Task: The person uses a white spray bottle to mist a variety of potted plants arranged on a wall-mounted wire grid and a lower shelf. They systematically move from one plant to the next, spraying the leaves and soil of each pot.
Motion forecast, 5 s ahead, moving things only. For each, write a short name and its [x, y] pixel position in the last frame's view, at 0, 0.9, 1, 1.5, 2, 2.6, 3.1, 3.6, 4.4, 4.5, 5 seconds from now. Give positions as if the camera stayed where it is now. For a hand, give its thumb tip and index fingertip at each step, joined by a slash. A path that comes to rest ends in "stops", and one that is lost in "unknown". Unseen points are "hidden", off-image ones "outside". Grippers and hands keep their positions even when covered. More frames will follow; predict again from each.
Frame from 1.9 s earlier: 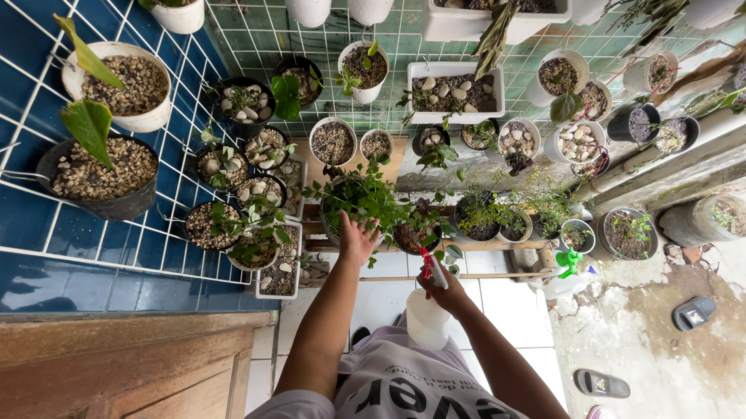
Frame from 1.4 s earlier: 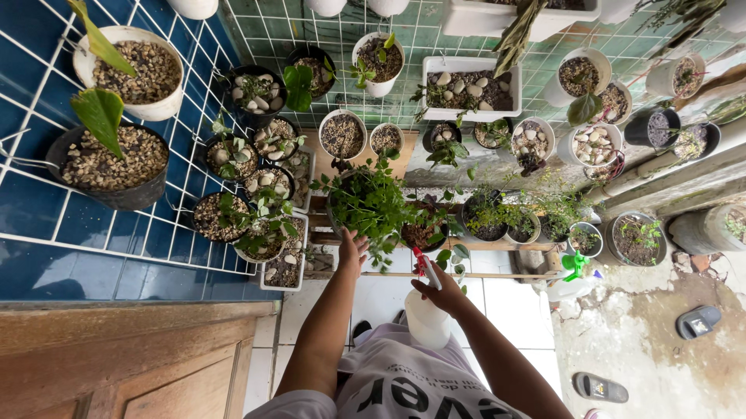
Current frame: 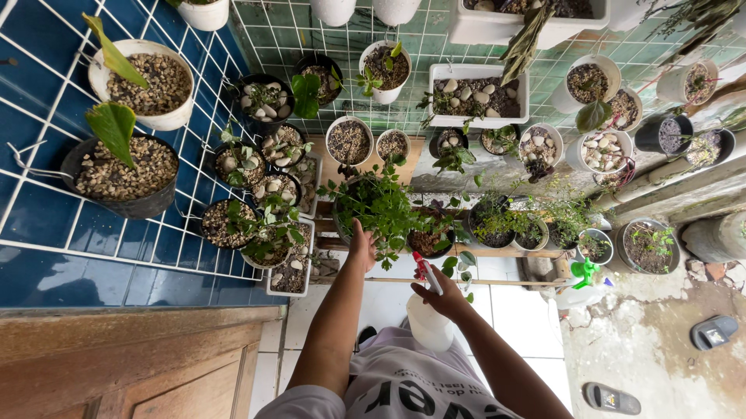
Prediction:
white spray bottle with red nozzle: [430, 315] [429, 316] [429, 316] [427, 317] [425, 317] [425, 314] [422, 302] [421, 294] [415, 293] [417, 295] [419, 302]
left hand: [353, 217]/[379, 226] [351, 217]/[366, 218] [350, 217]/[368, 216] [346, 220]/[366, 218] [341, 222]/[361, 220] [332, 218]/[351, 217] [310, 197]/[317, 200] [307, 183]/[319, 185] [325, 204]/[350, 199] [325, 205]/[351, 200] [326, 211]/[352, 205]
right hand: [413, 286]/[417, 271] [408, 291]/[415, 281] [409, 292]/[414, 278] [404, 295]/[408, 280] [401, 295]/[407, 283] [410, 288]/[414, 276] [411, 282]/[411, 268] [407, 279]/[409, 258] [401, 278]/[404, 260] [402, 277]/[406, 263] [402, 284]/[407, 275]

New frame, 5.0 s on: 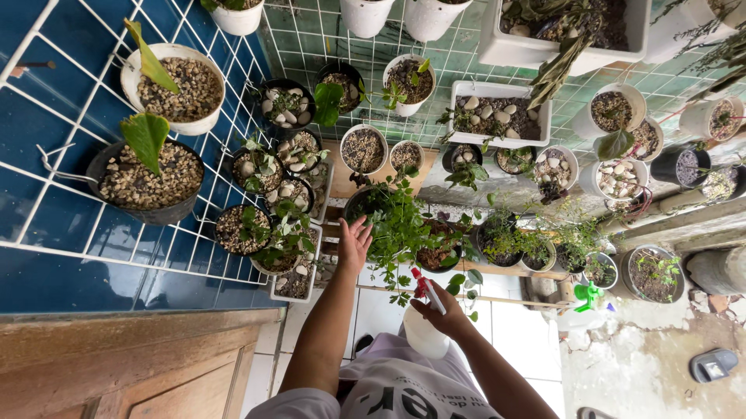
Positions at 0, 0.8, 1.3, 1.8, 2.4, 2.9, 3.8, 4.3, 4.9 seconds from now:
white spray bottle with red nozzle: [427, 322] [431, 332] [435, 334] [442, 336] [450, 337] [443, 334] stops
left hand: [339, 219]/[365, 214] [336, 225]/[361, 219] [331, 224]/[355, 216] [349, 218]/[344, 214] [437, 246]/[434, 234] [389, 227]/[384, 226] [364, 229]/[357, 229] stops
right hand: [412, 302]/[416, 293] [416, 309]/[421, 295] [419, 312]/[423, 295] [429, 314]/[434, 298] [443, 314]/[449, 296] [431, 311]/[434, 302] [432, 306]/[439, 298] [431, 309]/[437, 296] [429, 307]/[436, 291]

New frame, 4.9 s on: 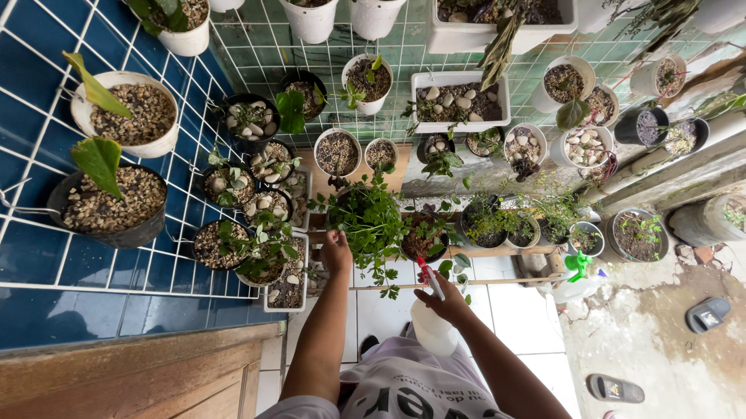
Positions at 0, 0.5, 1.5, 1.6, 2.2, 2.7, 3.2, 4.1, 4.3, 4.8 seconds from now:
white spray bottle with red nozzle: [434, 318] [434, 321] [496, 288] [499, 284] [489, 280] [464, 292] [451, 299] [447, 296] [446, 292] [449, 276]
left hand: [341, 230]/[337, 231] [348, 224]/[344, 224] [432, 234]/[439, 245] [417, 235]/[424, 241] [418, 224]/[419, 224] [381, 225]/[393, 224] [364, 223]/[375, 222] [356, 227]/[366, 224] [364, 227]/[370, 226] [362, 210]/[362, 206]
right hand: [416, 292]/[421, 277] [420, 294]/[424, 279] [494, 271]/[490, 253] [496, 269]/[493, 250] [482, 264]/[476, 247] [455, 274]/[448, 255] [433, 271]/[435, 265] [424, 276]/[424, 263] [422, 272]/[422, 258] [432, 256]/[433, 236]

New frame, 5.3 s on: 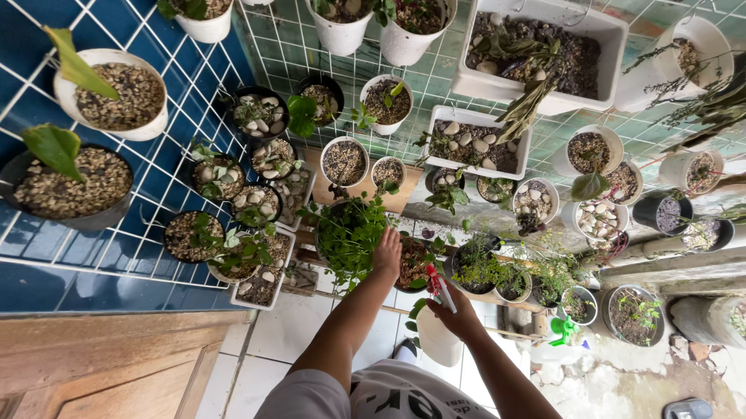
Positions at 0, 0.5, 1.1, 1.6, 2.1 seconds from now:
white spray bottle with red nozzle: [439, 325] [427, 319] [425, 323] [424, 328] [424, 330]
left hand: [374, 253]/[401, 241] [353, 270]/[353, 250] [352, 275]/[352, 256] stops
right hand: [428, 302]/[434, 278] [412, 293]/[418, 276] [403, 294]/[408, 288] [399, 299]/[405, 294] [400, 303]/[406, 293]

